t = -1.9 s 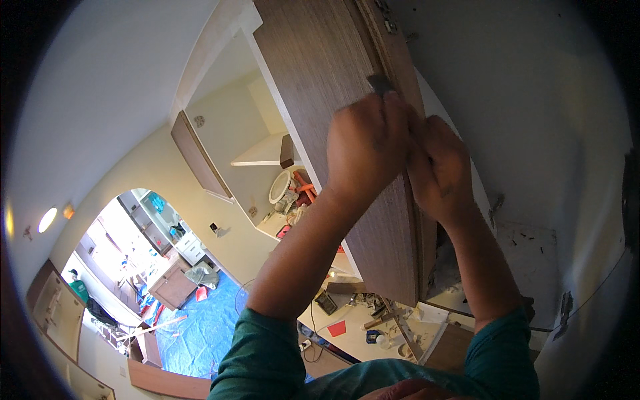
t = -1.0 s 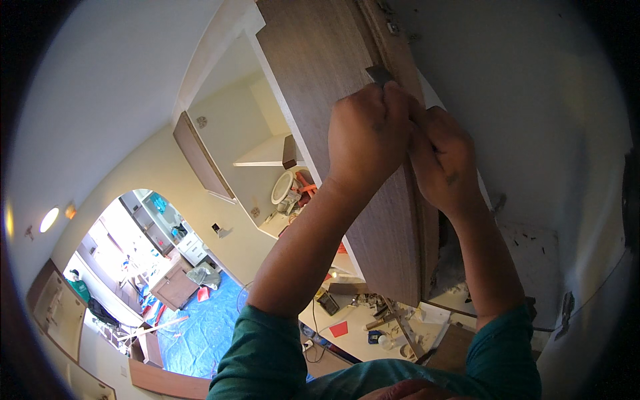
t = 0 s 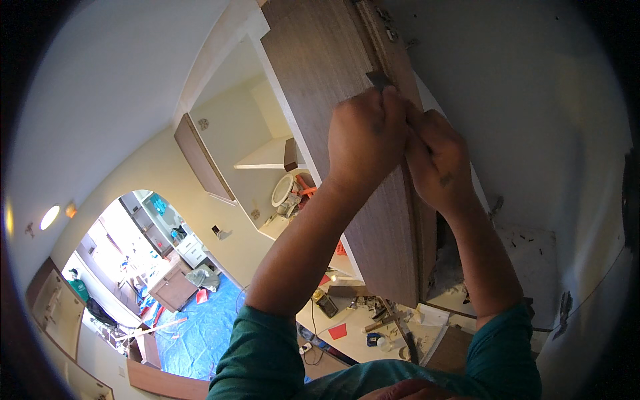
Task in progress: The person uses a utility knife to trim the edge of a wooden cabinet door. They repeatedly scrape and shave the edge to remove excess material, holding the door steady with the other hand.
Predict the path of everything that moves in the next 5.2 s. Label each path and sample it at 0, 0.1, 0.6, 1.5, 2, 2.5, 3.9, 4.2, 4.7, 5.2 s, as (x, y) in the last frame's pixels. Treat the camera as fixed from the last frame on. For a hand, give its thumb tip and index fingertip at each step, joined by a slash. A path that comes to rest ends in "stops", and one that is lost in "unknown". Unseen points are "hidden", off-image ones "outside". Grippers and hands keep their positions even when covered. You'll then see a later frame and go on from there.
flat metal scraper blade: (382, 83) (380, 77) (380, 76) (379, 73) (377, 71) (374, 64) (367, 46) (361, 37) (460, 143) (473, 286)
left hand: (398, 94)/(392, 109) (392, 87)/(390, 108) (390, 84)/(385, 105) (387, 81)/(386, 105) (388, 78)/(387, 101) (384, 71)/(380, 94) (386, 58)/(377, 75) (375, 44)/(366, 62) (337, 8)/outside (372, 102)/(380, 90)
right hand: (404, 130)/(400, 100) (404, 125)/(399, 94) (403, 123)/(399, 94) (402, 121)/(397, 91) (403, 117)/(396, 87) (402, 112)/(394, 82) (394, 90)/(386, 65) (387, 76)/(379, 59) (481, 167)/(460, 129) (486, 303)/(464, 286)

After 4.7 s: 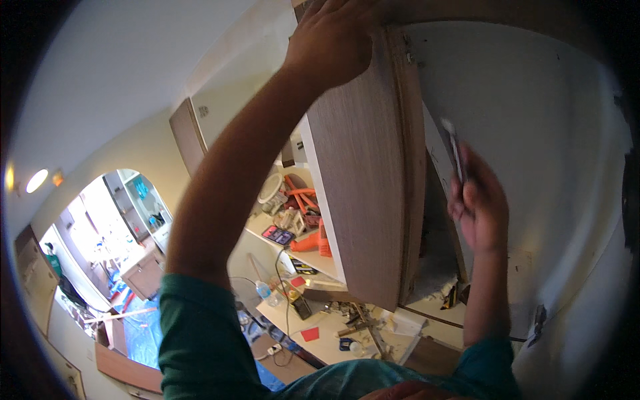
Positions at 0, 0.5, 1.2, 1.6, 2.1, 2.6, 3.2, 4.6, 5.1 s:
flat metal scraper blade: (457, 158) (453, 292) (400, 311) (372, 307) (387, 323) (470, 209) (425, 83) (388, 327) (429, 326)
left hand: (373, 26)/(382, 9) (385, 113)/(394, 104) (367, 306)/(387, 289) (361, 296)/(368, 295) (349, 298)/(351, 310) (354, 330)/(360, 325) (348, 327)/(354, 325) (376, 325)/(381, 315) (397, 281)/(371, 244)
right hand: (473, 179)/(457, 147) (465, 307)/(444, 292) (391, 321)/(389, 305) (365, 316)/(365, 316) (376, 329)/(379, 331) (455, 206)/(469, 178) (397, 74)/(417, 42) (377, 334)/(374, 341) (422, 329)/(410, 330)

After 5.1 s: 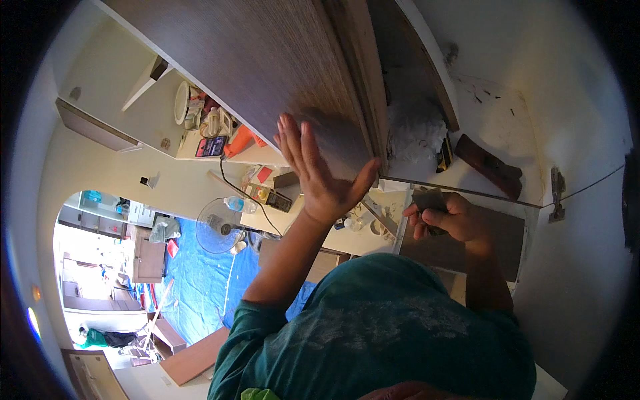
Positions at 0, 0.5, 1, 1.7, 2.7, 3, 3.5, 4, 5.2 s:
flat metal scraper blade: (431, 208) (443, 207) (450, 206) (453, 177) (376, 64) (358, 63) (350, 62) (340, 54) (337, 44)
left hand: (367, 157)/(304, 120) (369, 132)/(310, 103) (343, 73)/(274, 27) outside (302, 56)/(255, 19) (329, 67)/(283, 40) (337, 66)/(283, 42) (309, 69)/(278, 49) (313, 70)/(286, 51)
right hand: (423, 215)/(407, 216) (435, 217)/(428, 211) (447, 212)/(438, 199) (468, 178)/(441, 157) (368, 89)/(368, 37) (356, 96)/(353, 40) (349, 93)/(348, 41) (345, 92)/(347, 42) (339, 83)/(339, 32)

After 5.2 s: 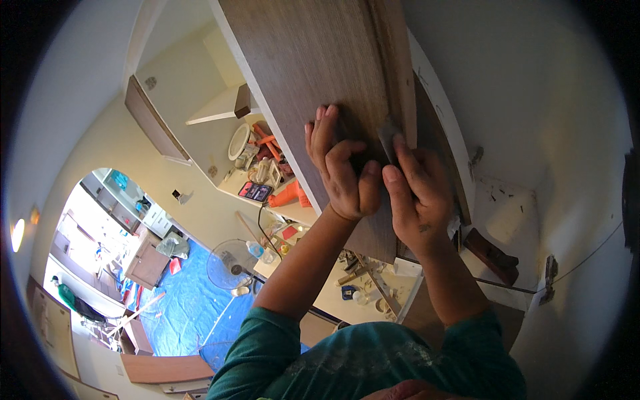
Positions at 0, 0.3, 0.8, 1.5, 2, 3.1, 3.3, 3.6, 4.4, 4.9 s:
flat metal scraper blade: (392, 151) (392, 147) (390, 147) (388, 147) (391, 131) (388, 116) (389, 111) (389, 116) (441, 180) (470, 219)

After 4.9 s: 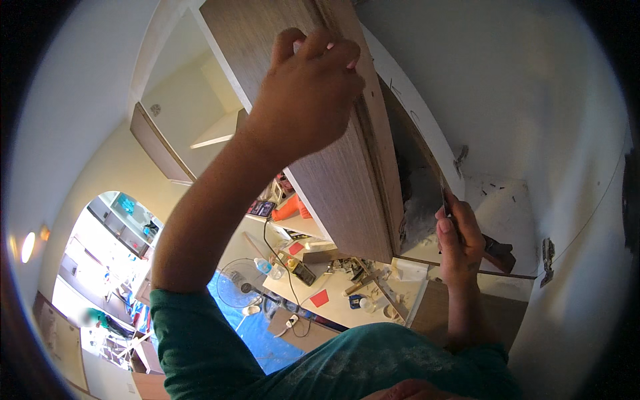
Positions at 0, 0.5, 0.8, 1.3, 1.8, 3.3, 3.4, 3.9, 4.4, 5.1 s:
flat metal scraper blade: (446, 207) (463, 215) (454, 231) (450, 231) (449, 235) (448, 237) (449, 237) (449, 238) (457, 237) (377, 147)
left hand: (337, 92)/(344, 84) (336, 150)/(325, 140) (320, 103)/(346, 95) (326, 97)/(343, 102) (338, 105)/(349, 104) (344, 105)/(360, 100) (353, 139)/(359, 132) (329, 122)/(341, 104) (342, 69)/(346, 59) (375, 130)/(368, 152)
right hand: (444, 220)/(444, 193) (462, 224)/(463, 205) (452, 235)/(453, 219) (448, 239)/(451, 224) (446, 241)/(449, 225) (445, 240)/(448, 224) (446, 240)/(449, 224) (445, 239)/(447, 224) (450, 237)/(454, 224) (376, 173)/(378, 136)

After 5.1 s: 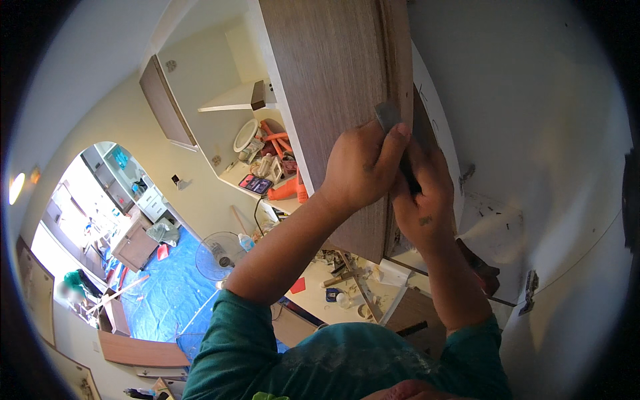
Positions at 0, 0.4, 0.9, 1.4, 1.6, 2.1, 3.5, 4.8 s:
flat metal scraper blade: (400, 146) (391, 136) (389, 126) (384, 105) (384, 101) (384, 99) (384, 89) (386, 92)
left hand: (403, 130)/(388, 149) (390, 117)/(380, 138) (392, 119)/(378, 137) (387, 113)/(379, 124) (388, 117)/(383, 121) (387, 117)/(383, 121) (392, 108)/(380, 114) (393, 106)/(379, 122)
right hand: (394, 171)/(404, 136) (385, 160)/(397, 123) (390, 151)/(397, 119) (382, 144)/(392, 111) (383, 142)/(393, 109) (383, 143)/(392, 111) (389, 134)/(393, 103) (390, 135)/(395, 104)

